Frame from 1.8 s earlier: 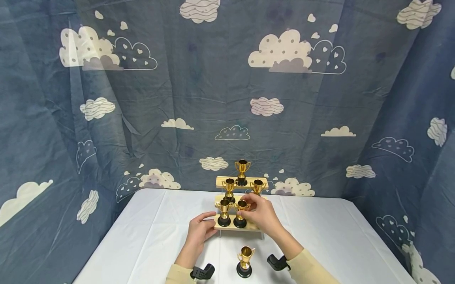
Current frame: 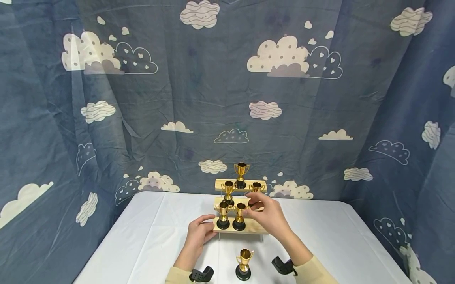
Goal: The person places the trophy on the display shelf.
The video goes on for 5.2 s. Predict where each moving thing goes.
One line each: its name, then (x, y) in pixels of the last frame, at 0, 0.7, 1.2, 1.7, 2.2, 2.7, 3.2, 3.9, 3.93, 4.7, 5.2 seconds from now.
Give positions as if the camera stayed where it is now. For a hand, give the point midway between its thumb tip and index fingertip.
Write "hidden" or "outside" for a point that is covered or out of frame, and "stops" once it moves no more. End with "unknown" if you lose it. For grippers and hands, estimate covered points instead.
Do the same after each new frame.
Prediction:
right hand: (251, 203) (253, 207) (252, 216) (249, 226) (249, 236) (247, 241) (247, 249) (248, 253) stops

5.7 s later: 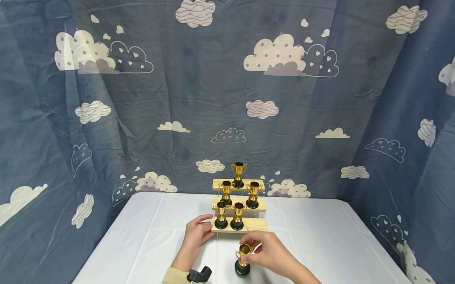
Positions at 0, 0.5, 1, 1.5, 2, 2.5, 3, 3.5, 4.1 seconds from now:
small gold trophy with black base: (244, 260) (245, 254) (246, 249) (248, 246) (251, 241) (252, 238) (253, 234) (255, 230) (256, 225)
right hand: (247, 250) (248, 245) (249, 239) (251, 235) (254, 230) (255, 227) (257, 223) (259, 220) (260, 215)

